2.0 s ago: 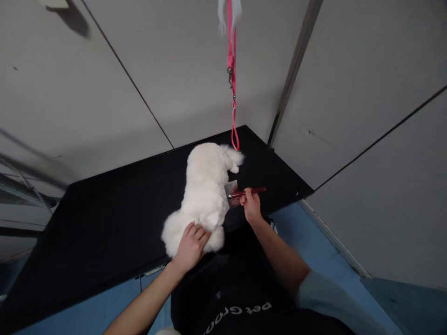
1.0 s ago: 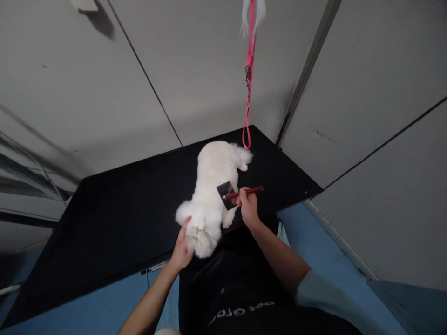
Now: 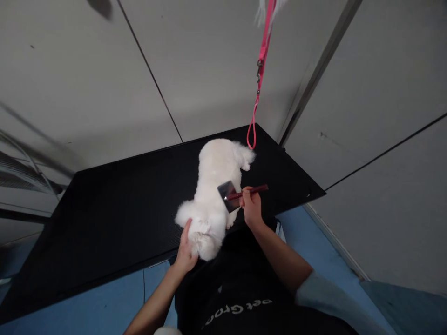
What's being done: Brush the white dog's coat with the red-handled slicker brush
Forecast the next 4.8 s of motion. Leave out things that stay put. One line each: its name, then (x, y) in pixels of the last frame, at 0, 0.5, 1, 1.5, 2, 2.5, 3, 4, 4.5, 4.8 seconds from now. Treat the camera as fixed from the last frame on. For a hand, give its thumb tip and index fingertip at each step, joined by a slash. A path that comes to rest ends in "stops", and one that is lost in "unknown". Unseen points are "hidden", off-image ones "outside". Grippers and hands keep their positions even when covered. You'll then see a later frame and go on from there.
red-handled slicker brush: (234, 196) (223, 212) (237, 196) (223, 216) (237, 199) (228, 208) (239, 184) (247, 174) (234, 196) (231, 200)
left hand: (198, 245)/(199, 228) (197, 245)/(196, 227) (197, 244)/(196, 227) (195, 242)/(199, 231) (194, 240)/(197, 232) (195, 242)/(199, 238) (207, 211)/(208, 209) (222, 231)/(224, 228) (231, 236)/(234, 231) (232, 237)/(236, 231)
right hand: (238, 192)/(236, 198) (228, 200)/(229, 206) (239, 195)/(238, 200) (230, 204)/(232, 207) (240, 197)/(238, 202) (238, 194)/(239, 202) (243, 179)/(240, 183) (244, 175)/(244, 177) (232, 186)/(234, 188) (228, 187)/(231, 188)

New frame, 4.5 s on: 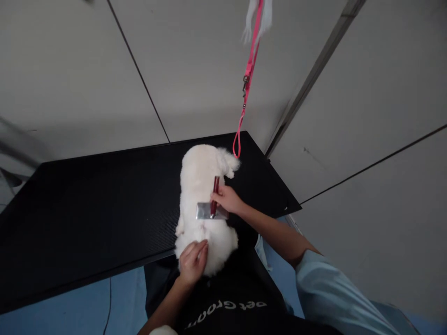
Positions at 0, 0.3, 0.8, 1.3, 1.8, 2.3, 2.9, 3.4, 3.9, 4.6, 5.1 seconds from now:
red-handled slicker brush: (213, 206) (209, 210) (215, 185) (216, 210) (219, 215) (231, 205) (225, 207) (213, 229) (223, 204) (214, 218) (225, 202)
left hand: (205, 247)/(208, 242) (205, 248)/(210, 242) (207, 249)/(211, 243) (202, 248)/(206, 243) (199, 248)/(203, 244) (198, 247)/(201, 245) (204, 253)/(208, 249) (217, 253)/(219, 249) (212, 254)/(215, 250) (212, 256)/(216, 251) (207, 252)/(209, 250)
right hand: (211, 195)/(213, 197) (208, 197)/(211, 198) (212, 185)/(214, 185) (215, 199)/(218, 201) (223, 199)/(224, 200) (233, 197)/(234, 200) (227, 198)/(229, 200) (216, 203)/(218, 203) (223, 200)/(224, 199) (215, 204)/(216, 203) (227, 196)/(228, 196)

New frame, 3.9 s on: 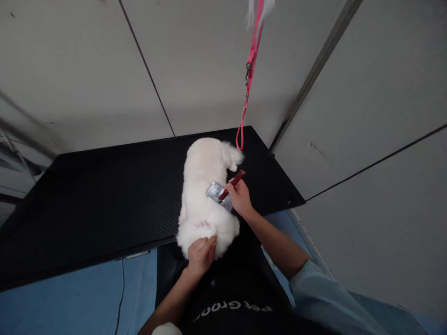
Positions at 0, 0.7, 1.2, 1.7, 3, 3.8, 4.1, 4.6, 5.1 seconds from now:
red-handled slicker brush: (223, 194) (214, 207) (226, 192) (214, 216) (217, 202) (225, 199) (226, 203) (220, 215) (248, 189)
left hand: (212, 241)/(216, 238) (212, 244)/(216, 239) (207, 240)/(210, 238) (214, 243)/(216, 250) (211, 248)/(212, 254) unknown
right hand: (223, 189)/(224, 189) (215, 193)/(217, 192) (228, 186)/(229, 186) (217, 193)/(220, 192) (214, 191)/(217, 191) (225, 188)/(225, 187) (222, 194)/(223, 194) (227, 193)/(228, 194) (245, 182)/(246, 183)

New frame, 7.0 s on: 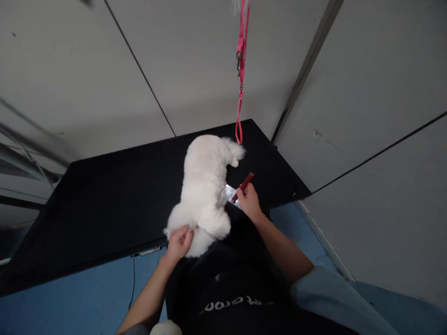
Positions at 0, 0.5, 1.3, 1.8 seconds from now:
red-handled slicker brush: (236, 195) (219, 206) (220, 190) (209, 199)
left hand: (190, 229)/(185, 243) (205, 222)/(207, 213) (181, 221)/(184, 223) (175, 217)/(171, 230)
right hand: (231, 194)/(233, 192) (229, 190)/(231, 189) (219, 192)/(220, 190) (210, 198)/(212, 197)

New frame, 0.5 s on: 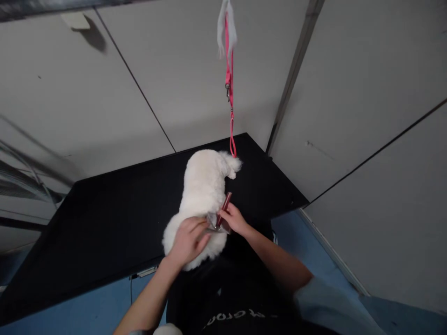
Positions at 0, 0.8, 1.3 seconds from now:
red-handled slicker brush: (220, 219) (221, 202) (210, 212)
left hand: (206, 235)/(208, 226) (183, 236)/(186, 238) (178, 231)/(173, 245)
right hand: (229, 202)/(231, 201) (219, 205)/(220, 202) (211, 210)/(212, 210)

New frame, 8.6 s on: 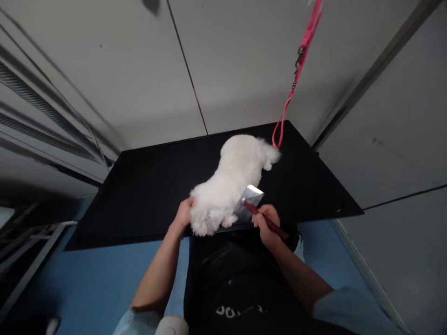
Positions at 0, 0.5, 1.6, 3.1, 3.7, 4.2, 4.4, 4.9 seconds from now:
red-handled slicker brush: (252, 208) (219, 231) (212, 233) (214, 230) (215, 245) (212, 256) (218, 239) (212, 240)
right hand: (256, 214)/(257, 214) (219, 250)/(217, 248) (213, 256)/(211, 257) (219, 254)/(214, 256) (221, 266)/(218, 269) (221, 262)/(218, 266) (221, 257)/(218, 260) (217, 261)/(213, 264)

